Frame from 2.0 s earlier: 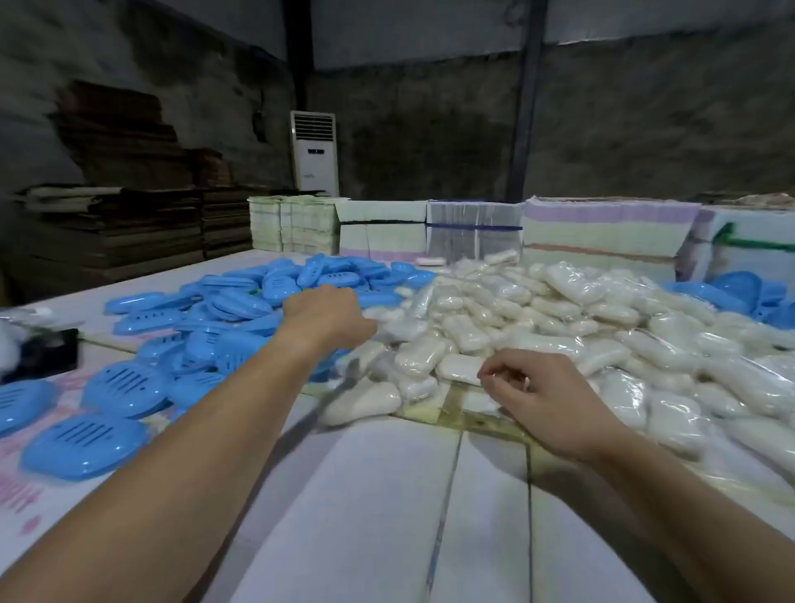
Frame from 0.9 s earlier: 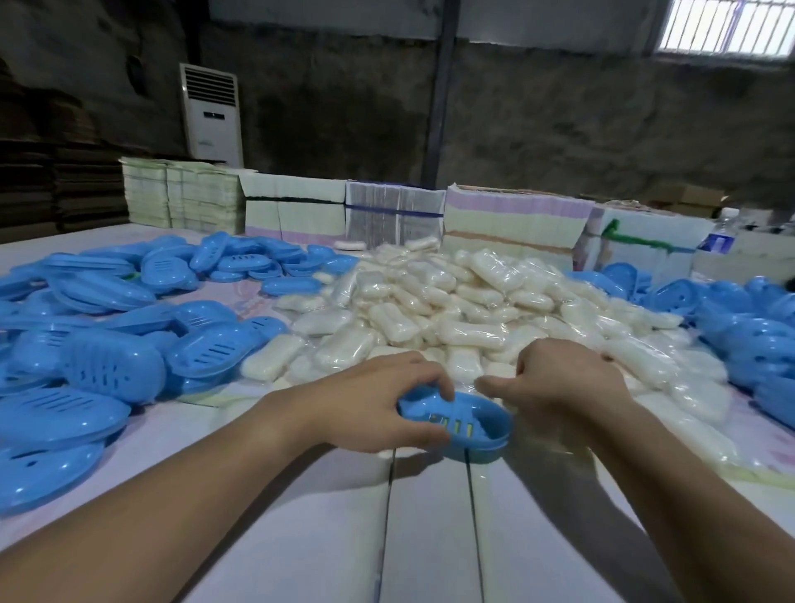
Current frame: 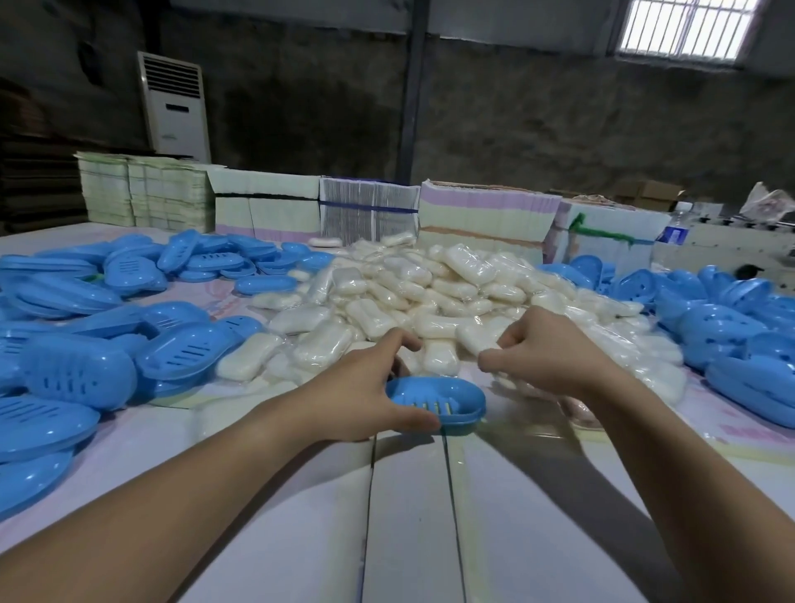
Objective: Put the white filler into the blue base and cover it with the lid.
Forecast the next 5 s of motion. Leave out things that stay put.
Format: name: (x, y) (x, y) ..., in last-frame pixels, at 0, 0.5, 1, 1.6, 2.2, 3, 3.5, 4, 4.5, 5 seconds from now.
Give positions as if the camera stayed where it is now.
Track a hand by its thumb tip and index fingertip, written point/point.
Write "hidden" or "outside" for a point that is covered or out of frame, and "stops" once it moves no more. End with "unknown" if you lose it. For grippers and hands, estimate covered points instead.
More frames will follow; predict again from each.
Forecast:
blue slotted soap box base: (435, 402) (436, 406) (438, 403) (439, 402) (437, 401) (441, 402) (438, 402) (446, 412) (442, 414) (448, 422)
white wrapped soap bar: (482, 341) (428, 394) (436, 396) (441, 395) (439, 396) (442, 395) (438, 395) (425, 405) hidden hidden
blue lid with heart holes: hidden hidden hidden hidden (697, 326) (603, 302) (572, 299) (444, 378) (437, 387) (445, 384)
left hand: (439, 419)/(428, 345) (436, 422)/(426, 342) (441, 422)/(433, 352) (444, 428)/(435, 362) (436, 428)/(426, 359) (444, 430)/(435, 364) (440, 423)/(436, 358) (439, 422)/(430, 342) (443, 423)/(434, 341) (441, 405)/(443, 350)
right hand: (481, 357)/(522, 370) (429, 395)/(431, 381) (451, 351)/(449, 343) (703, 366)/(706, 355) (696, 344)/(678, 308) (614, 307)/(608, 279) (580, 304)/(596, 235) (479, 405)/(467, 349) (449, 403)/(433, 364) (461, 408)/(453, 362)

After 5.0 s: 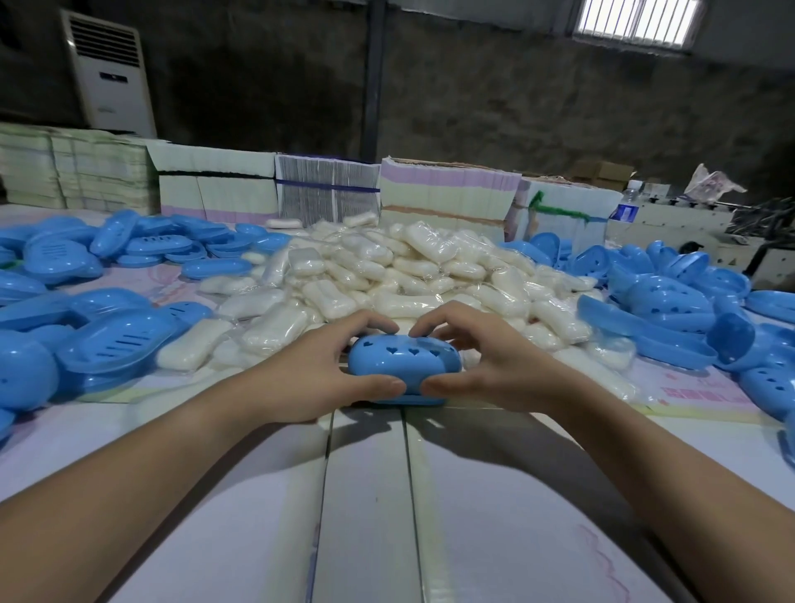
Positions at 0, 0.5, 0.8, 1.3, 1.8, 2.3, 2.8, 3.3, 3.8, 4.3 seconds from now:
blue slotted soap box base: (407, 399) (409, 400) (406, 400) (409, 396) (403, 390) (403, 392) (400, 392) (403, 385) (401, 363) (415, 355)
blue lid with heart holes: (404, 362) (406, 365) (402, 364) (405, 362) (402, 360) (398, 356) (395, 361) (399, 356) (400, 335) (423, 335)
left hand: (400, 383)/(401, 328) (401, 395)/(404, 332) (393, 396)/(396, 334) (391, 408)/(393, 333) (390, 407)/(393, 338) (391, 414)/(394, 335) (392, 412)/(395, 338) (396, 393)/(398, 340) (381, 372)/(388, 333) (399, 363)/(404, 314)
right hand: (420, 385)/(411, 339) (423, 393)/(408, 347) (424, 393)/(406, 346) (422, 388)/(406, 344) (417, 386)/(396, 348) (416, 376)/(396, 338) (416, 386)/(395, 350) (427, 400)/(400, 335) (425, 378)/(410, 327) (423, 352)/(402, 316)

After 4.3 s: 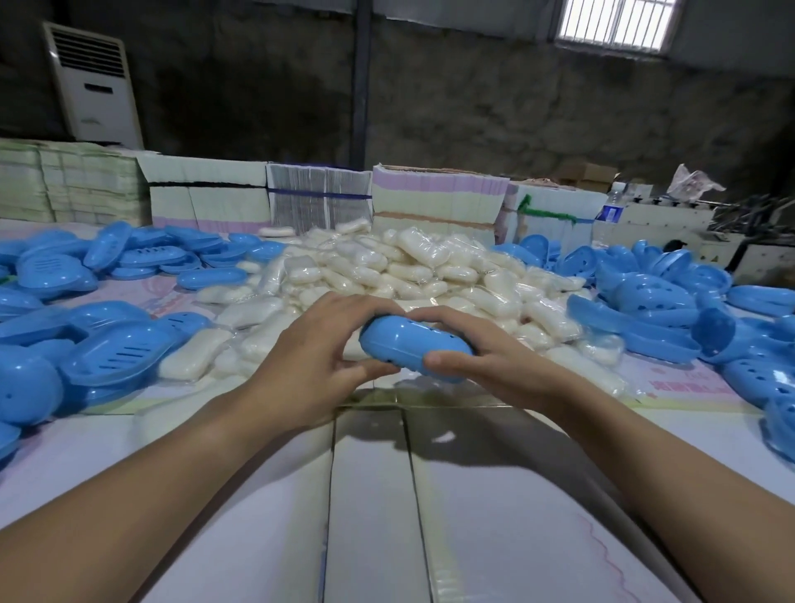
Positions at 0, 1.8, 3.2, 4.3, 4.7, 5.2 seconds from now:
blue slotted soap box base: (411, 358) outside hidden hidden hidden hidden
blue lid with heart holes: (419, 338) outside hidden hidden hidden hidden
blue slotted soap box base: hidden hidden (258, 291) (363, 392) (379, 386) (379, 392)
white wrapped soap bar: hidden hidden hidden hidden (390, 357) (375, 381)

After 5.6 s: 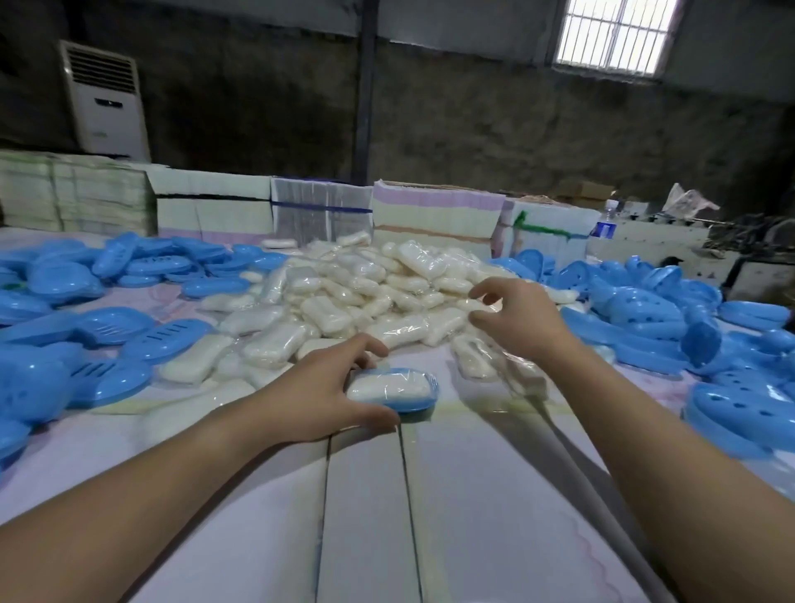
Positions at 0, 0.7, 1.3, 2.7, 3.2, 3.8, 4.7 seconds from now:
blue slotted soap box base: (394, 395) (393, 395) (398, 400) (405, 380) (404, 382) (400, 365) (399, 368)
blue lid with heart holes: (593, 328) (441, 307) (392, 368) (404, 355) (405, 352) (412, 349) (415, 351)
left hand: (398, 422)/(390, 358) (401, 425)/(388, 340) (397, 422)/(391, 338) (383, 391)/(394, 338) (389, 406)/(397, 345) (376, 375)/(369, 323) (386, 346)/(393, 343)
right hand: (472, 311)/(468, 290) (458, 317)/(451, 292) (423, 339)/(416, 338) (408, 393)/(401, 358) (412, 391)/(402, 351) (399, 379)/(391, 322) (398, 363)/(387, 314)

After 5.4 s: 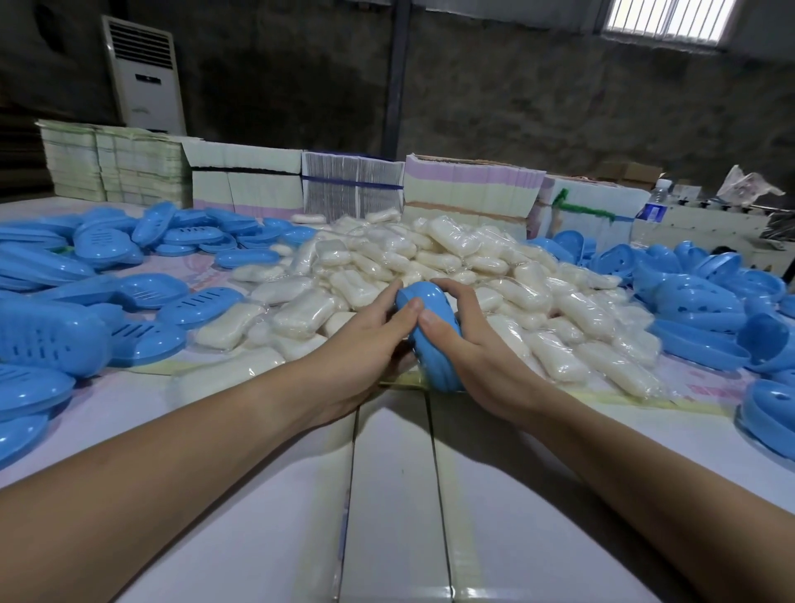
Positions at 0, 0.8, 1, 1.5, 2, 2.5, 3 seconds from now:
blue slotted soap box base: (426, 341) (426, 342) (428, 343) (429, 345) (424, 343) (422, 342) (407, 336)
blue lid with heart holes: (441, 322) (440, 320) (442, 321) (444, 322) (439, 322) (439, 337) (426, 332)
left hand: (419, 302)/(423, 284) (415, 302)/(429, 285) (415, 300)/(422, 284) (414, 303)/(436, 299) (411, 300)/(430, 298) (414, 296)/(427, 299) (405, 284)/(422, 288)
right hand: (422, 314)/(424, 283) (423, 315)/(422, 281) (423, 314)/(421, 280) (427, 314)/(421, 286) (421, 313)/(413, 286) (418, 303)/(416, 278) (408, 310)/(408, 282)

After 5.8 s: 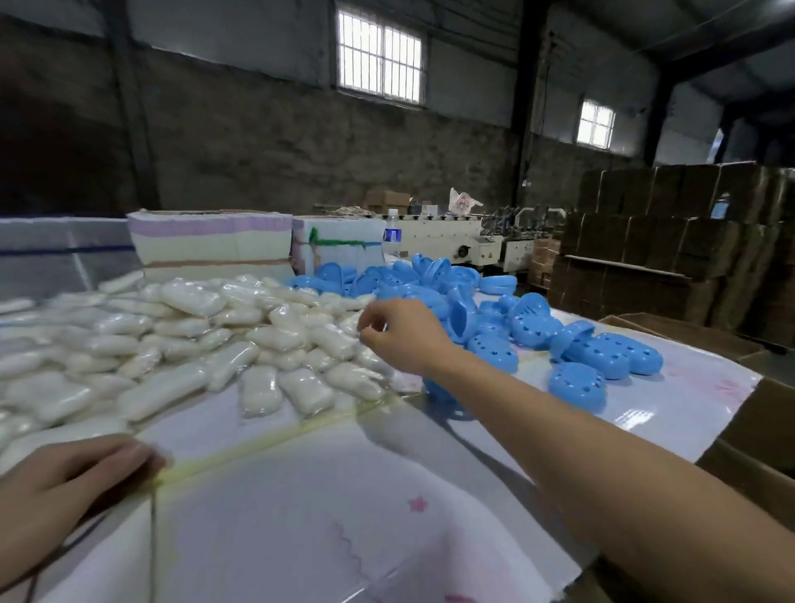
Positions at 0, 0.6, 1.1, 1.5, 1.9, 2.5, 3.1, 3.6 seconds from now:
blue slotted soap box base: outside outside outside outside outside outside (87, 494) (119, 484)

